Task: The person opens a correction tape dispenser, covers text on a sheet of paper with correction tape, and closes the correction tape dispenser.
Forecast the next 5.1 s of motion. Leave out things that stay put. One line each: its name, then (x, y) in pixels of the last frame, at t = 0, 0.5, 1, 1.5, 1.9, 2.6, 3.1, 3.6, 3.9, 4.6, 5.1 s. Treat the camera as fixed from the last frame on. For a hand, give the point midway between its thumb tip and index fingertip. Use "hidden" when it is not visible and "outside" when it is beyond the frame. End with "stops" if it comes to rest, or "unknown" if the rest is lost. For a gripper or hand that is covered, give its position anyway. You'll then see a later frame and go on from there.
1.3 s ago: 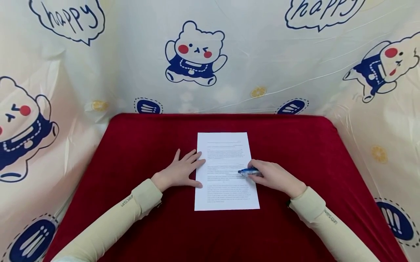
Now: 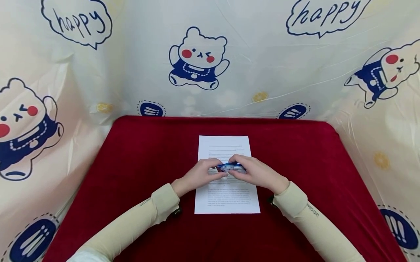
blue correction tape dispenser: (230, 167) (235, 165) (236, 166) (235, 168) (235, 168) (234, 167) (242, 162) (260, 156) (272, 151) (294, 141) (297, 137)
left hand: (221, 174) (219, 172) (217, 171) (216, 171) (216, 172) (217, 171) (208, 168) (191, 161) (183, 162) (173, 165) (170, 166)
right hand: (223, 171) (227, 169) (228, 171) (228, 172) (226, 171) (226, 170) (235, 165) (255, 157) (267, 152) (291, 142) (296, 139)

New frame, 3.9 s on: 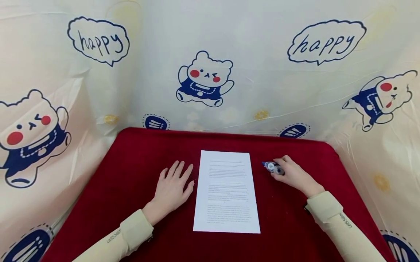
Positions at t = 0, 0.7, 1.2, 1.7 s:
blue correction tape dispenser: (273, 167) (295, 158) (298, 154) (298, 155)
left hand: (186, 174) (176, 177) stops
right hand: (268, 168) (291, 159) (296, 156) (296, 157)

